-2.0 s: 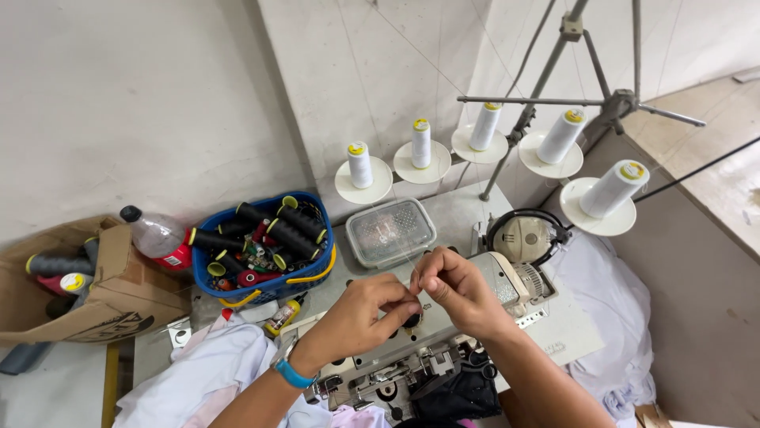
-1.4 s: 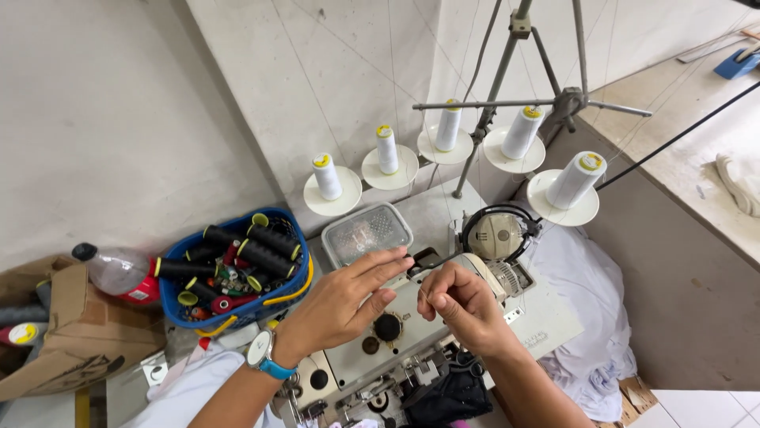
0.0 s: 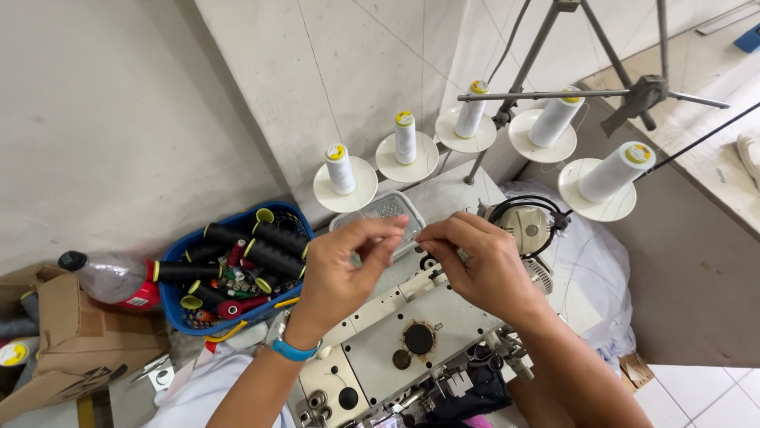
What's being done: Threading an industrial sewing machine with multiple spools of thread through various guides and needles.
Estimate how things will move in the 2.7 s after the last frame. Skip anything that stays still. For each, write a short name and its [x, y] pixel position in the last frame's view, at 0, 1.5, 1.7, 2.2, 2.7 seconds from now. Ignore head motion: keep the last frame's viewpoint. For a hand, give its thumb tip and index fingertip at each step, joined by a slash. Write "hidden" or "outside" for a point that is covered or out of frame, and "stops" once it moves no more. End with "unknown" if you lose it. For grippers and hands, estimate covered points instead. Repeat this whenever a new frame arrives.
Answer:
strand of sewing thread: [411, 241] [385, 218] [363, 213] [374, 226] [377, 235]
left hand: [401, 238]/[402, 236] [373, 217]/[375, 222] [365, 214]/[365, 219] [368, 231]/[376, 234] [374, 238]/[377, 237]
right hand: [424, 237]/[419, 239] [398, 219]/[400, 209] [391, 209]/[370, 204] [380, 212]/[371, 210] [385, 239]/[382, 236]

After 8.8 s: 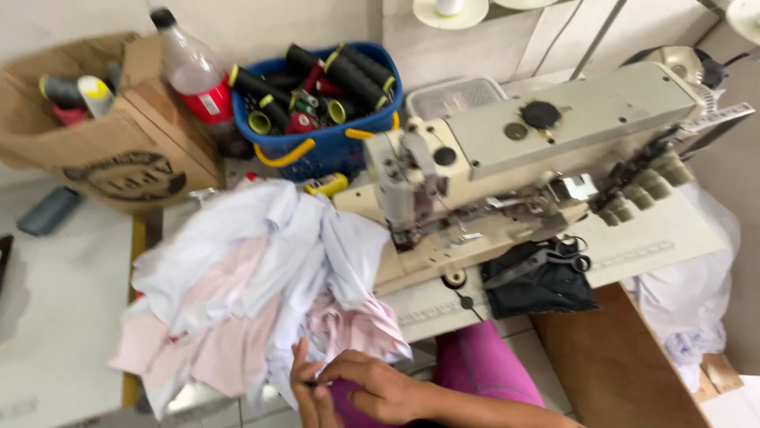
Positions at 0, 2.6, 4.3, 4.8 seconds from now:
small yellow oil bottle: [325, 185] [325, 185] [273, 126] [210, 140]
left hand: [318, 392]/[328, 374] [355, 152]/[343, 143] [283, 152]/[256, 129] [232, 152]/[205, 150]
right hand: [358, 400]/[317, 381] [476, 370]/[461, 359] unknown

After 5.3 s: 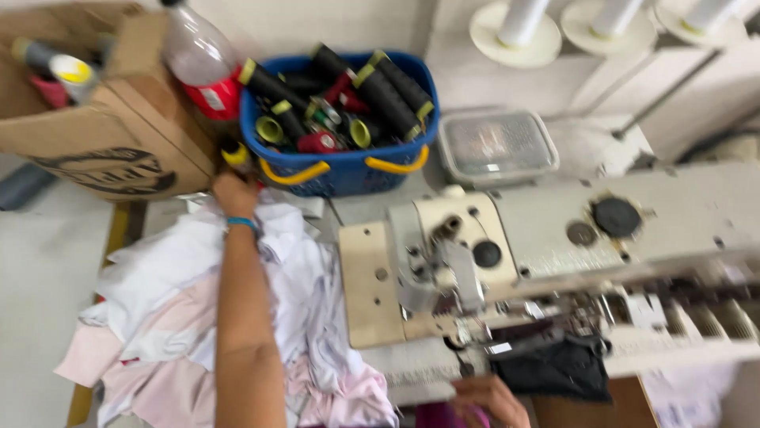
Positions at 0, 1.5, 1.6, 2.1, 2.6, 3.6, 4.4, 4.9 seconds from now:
strand of sewing thread: hidden [390, 303] [362, 289] [388, 293] [415, 297] [402, 295] [414, 296] [425, 302]
left hand: [251, 168]/[241, 171] [336, 284]/[339, 275] [273, 257]/[279, 249] [229, 224]/[226, 204] [389, 283]/[394, 280] [373, 288]/[381, 284] [392, 292]/[399, 290] [417, 299]/[404, 300]
right hand: [463, 405]/[458, 405] [454, 314]/[465, 318] [453, 313]/[463, 316] [451, 312]/[457, 312] [452, 314]/[460, 317] [454, 317]/[466, 319] [453, 316]/[462, 312] [450, 314]/[456, 309]

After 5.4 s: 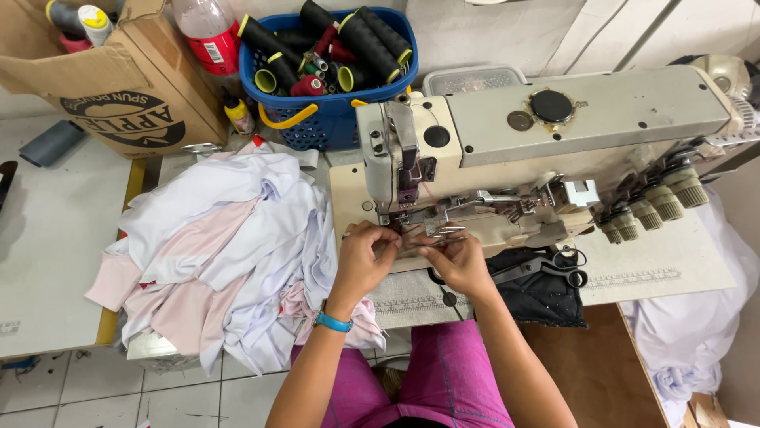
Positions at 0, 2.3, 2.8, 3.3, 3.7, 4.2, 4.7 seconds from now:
large dark metal scissors: [537, 264] [537, 264] [537, 264] [537, 264] [537, 264] [537, 264] [554, 280]
metal tweezers: hidden hidden hidden [417, 360] [437, 331] [459, 300] [479, 272]
strand of sewing thread: [407, 244] [389, 266] [392, 285] [394, 301] [392, 310] [380, 305] [386, 284]
left hand: [400, 243]/[398, 240] [420, 327]/[408, 336] unknown
right hand: [419, 251]/[424, 243] [434, 359]/[435, 361] [414, 281]/[369, 273] [393, 372]/[388, 381] [469, 345]/[452, 345] [514, 286]/[493, 263] [512, 271]/[492, 265]

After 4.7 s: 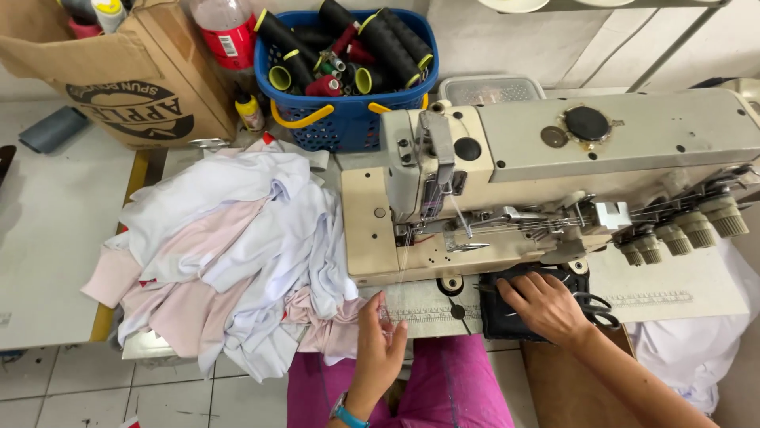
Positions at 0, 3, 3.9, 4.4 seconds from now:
large dark metal scissors: [568, 303] [535, 289] stops
metal tweezers: [488, 289] hidden [490, 292] [532, 323]
strand of sewing thread: [392, 297] [415, 259] stops
left hand: [405, 323]/[385, 295] [289, 390]/[287, 379] [352, 216]/[362, 221] unknown
right hand: [522, 289]/[502, 282] [427, 248]/[424, 256] [465, 289]/[477, 286] [515, 318]/[520, 315]

